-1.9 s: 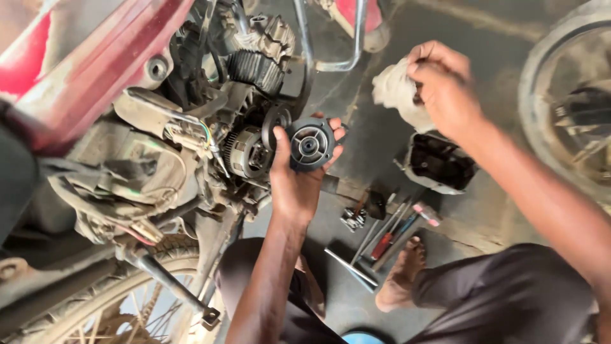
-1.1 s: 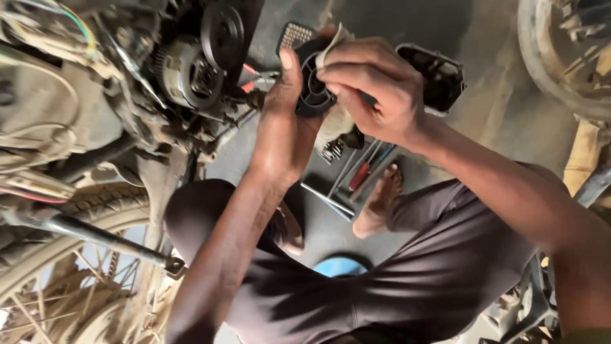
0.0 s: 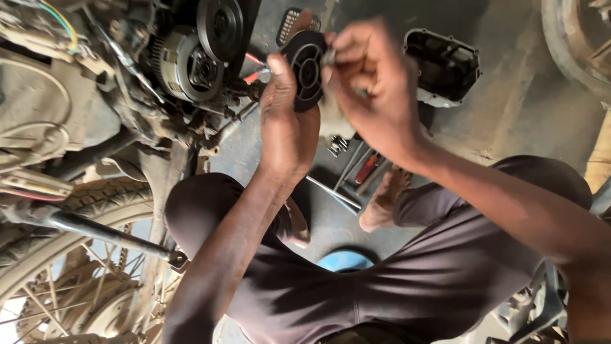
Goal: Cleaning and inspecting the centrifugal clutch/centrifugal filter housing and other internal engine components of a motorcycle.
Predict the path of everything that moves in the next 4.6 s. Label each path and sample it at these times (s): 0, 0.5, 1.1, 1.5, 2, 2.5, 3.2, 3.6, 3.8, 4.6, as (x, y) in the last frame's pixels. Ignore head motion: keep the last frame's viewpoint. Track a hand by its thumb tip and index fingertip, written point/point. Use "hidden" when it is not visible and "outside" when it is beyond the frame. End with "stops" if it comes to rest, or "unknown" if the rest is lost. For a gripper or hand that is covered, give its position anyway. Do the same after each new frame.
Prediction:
round dark centrifugal filter cover: (306, 71) (299, 71) (321, 84) (327, 105) (325, 88) (318, 92) (308, 80) (302, 78) (306, 80) (302, 76)
off-white cloth glove rag: (334, 110) (341, 99) (351, 110) (349, 105) (356, 86) (328, 73) (344, 115) (348, 73) (361, 63) (342, 97)
left hand: (276, 64)/(307, 31) (250, 60)/(298, 20) (273, 63)/(332, 51) (300, 66)/(344, 68) (289, 61)/(337, 60) (280, 57)/(328, 59) (261, 55)/(318, 43) (251, 47)/(314, 33) (259, 48)/(322, 37) (257, 45)/(308, 49)
right hand: (326, 70)/(336, 47) (367, 42)/(379, 28) (342, 48)/(346, 25) (333, 68)/(332, 33) (369, 26)/(372, 5) (333, 65)/(335, 49) (327, 61)/(329, 55) (370, 28)/(375, 15) (374, 9)/(372, 5) (333, 53)/(321, 42)

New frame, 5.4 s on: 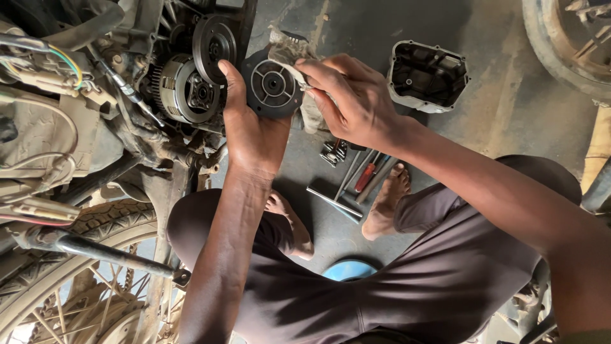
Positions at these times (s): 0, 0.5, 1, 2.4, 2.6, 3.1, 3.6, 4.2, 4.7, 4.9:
round dark centrifugal filter cover: (273, 84) (263, 81) (269, 76) (248, 75) (268, 78) (305, 97) (297, 96) (295, 96) (312, 105) (315, 112)
off-white cloth glove rag: (302, 76) (302, 87) (301, 97) (317, 107) (346, 78) (372, 67) (371, 70) (364, 67) (333, 68) (328, 87)
left hand: (220, 68)/(268, 58) (210, 71)/(261, 38) (219, 75)/(262, 34) (180, 81)/(220, 22) (202, 74)/(253, 30) (260, 69)/(319, 59) (253, 69)/(307, 68) (251, 68)/(308, 67) (265, 69)/(325, 82) (271, 72)/(330, 83)
right hand: (309, 87)/(304, 59) (306, 108)/(296, 89) (301, 125)/(295, 110) (332, 76)/(323, 54) (369, 28)/(365, 12) (374, 37)/(375, 8) (381, 27)/(380, 15) (385, 16)/(379, 13) (334, 54)/(333, 38) (323, 74)/(323, 59)

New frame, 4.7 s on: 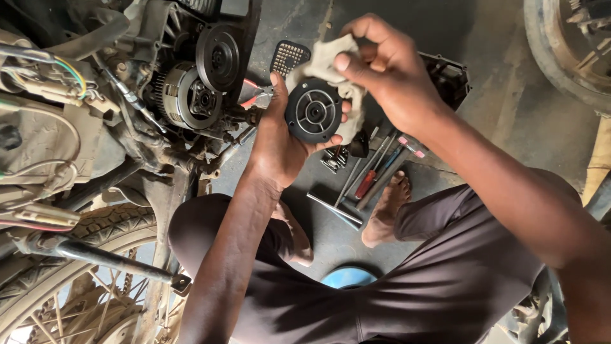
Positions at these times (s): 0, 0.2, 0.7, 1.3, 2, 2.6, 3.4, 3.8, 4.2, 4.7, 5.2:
round dark centrifugal filter cover: (315, 111) (318, 117) (323, 136) (322, 126) (322, 136) (323, 140) (316, 122) (305, 112) (296, 104) (290, 88) (285, 84)
off-white cloth glove rag: (336, 75) (330, 94) (315, 113) (330, 101) (333, 129) (340, 145) (340, 127) (339, 122) (335, 131) (318, 128) (314, 109)
left hand: (269, 75)/(328, 88) (275, 78)/(333, 89) (286, 84)/(334, 97) (281, 81)/(337, 96) (283, 85)/(332, 100) (286, 87)/(336, 107) (287, 81)/(331, 98) (279, 78)/(316, 92) (275, 76)/(304, 79) (252, 76)/(288, 51) (240, 86)/(273, 45)
right hand: (337, 61)/(337, 45) (326, 81)/(326, 66) (309, 112)/(308, 101) (316, 87)/(317, 74) (315, 128)/(312, 118) (321, 126)/(314, 121) (328, 100)/(328, 92) (324, 101)/(329, 95) (320, 112)/(318, 105) (301, 134)/(307, 131) (294, 138)/(286, 123)

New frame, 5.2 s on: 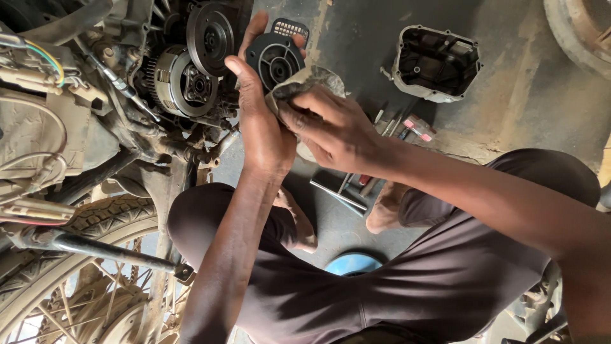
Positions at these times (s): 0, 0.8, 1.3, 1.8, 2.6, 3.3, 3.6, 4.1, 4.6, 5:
round dark centrifugal filter cover: (278, 68) (278, 71) (266, 74) (274, 73) (279, 74) (279, 76) (277, 77) (273, 76) (285, 80) (287, 84)
off-white cloth glove rag: (310, 94) (324, 99) (327, 109) (323, 148) (323, 138) (325, 139) stops
left hand: (228, 70)/(263, 25) (215, 59)/(270, 26) (197, 65)/(258, 22) (205, 65)/(266, 25) (219, 63)/(270, 27) (220, 67)/(269, 30) (220, 68)/(268, 33) (215, 69)/(263, 33) (227, 71)/(277, 38) (268, 65)/(279, 38)
right hand: (291, 126)/(281, 110) (333, 104)/(320, 92) (331, 92)/(335, 87) (307, 114)/(322, 64) (311, 104)/(326, 62) (311, 105)/(324, 63) (312, 106)/(323, 63) (315, 104)/(321, 79) (315, 99)/(318, 98) (318, 98)/(322, 95)

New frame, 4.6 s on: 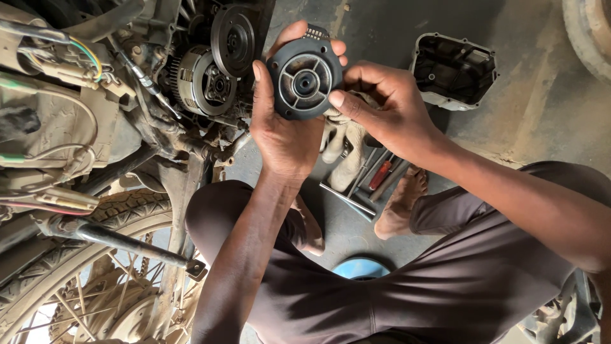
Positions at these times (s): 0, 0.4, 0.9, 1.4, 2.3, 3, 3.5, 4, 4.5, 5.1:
round dark centrifugal filter cover: (305, 80) (307, 84) (308, 85) (310, 82) (322, 61) stops
off-white cloth glove rag: (346, 139) (345, 136) (346, 137) (346, 135) (353, 119) stops
left hand: (251, 69)/(301, 38) (291, 65)/(302, 39) (284, 63)/(302, 42) (283, 62)/(303, 37) (283, 63)/(295, 35) (279, 64)/(290, 35) stops
right hand: (333, 100)/(336, 99) (337, 100)/(341, 97) (336, 100)/(341, 100) (339, 96)/(341, 96) (352, 75)/(354, 77) (351, 75)/(351, 75) stops

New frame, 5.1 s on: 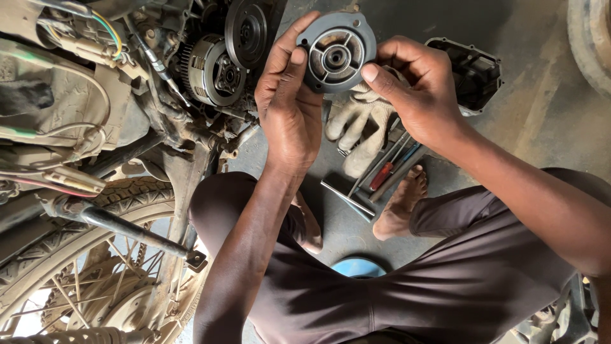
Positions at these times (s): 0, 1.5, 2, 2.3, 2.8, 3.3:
round dark centrifugal filter cover: (336, 54) (320, 50) (320, 49) (328, 51) (345, 76) (416, 190)
off-white cloth glove rag: (363, 118) (366, 120) (370, 199) (360, 226) (365, 200) (365, 200)
left hand: (295, 56)/(308, 29) (287, 50)/(298, 26) (285, 50)/(295, 24) (295, 53)/(302, 25) (313, 69)/(323, 50) (386, 162)/(399, 169)
right hand: (366, 71)/(366, 71) (367, 73)/(361, 71) (334, 194)/(340, 192) (352, 231)/(359, 223) (374, 99)/(378, 89) (389, 52)/(399, 42)

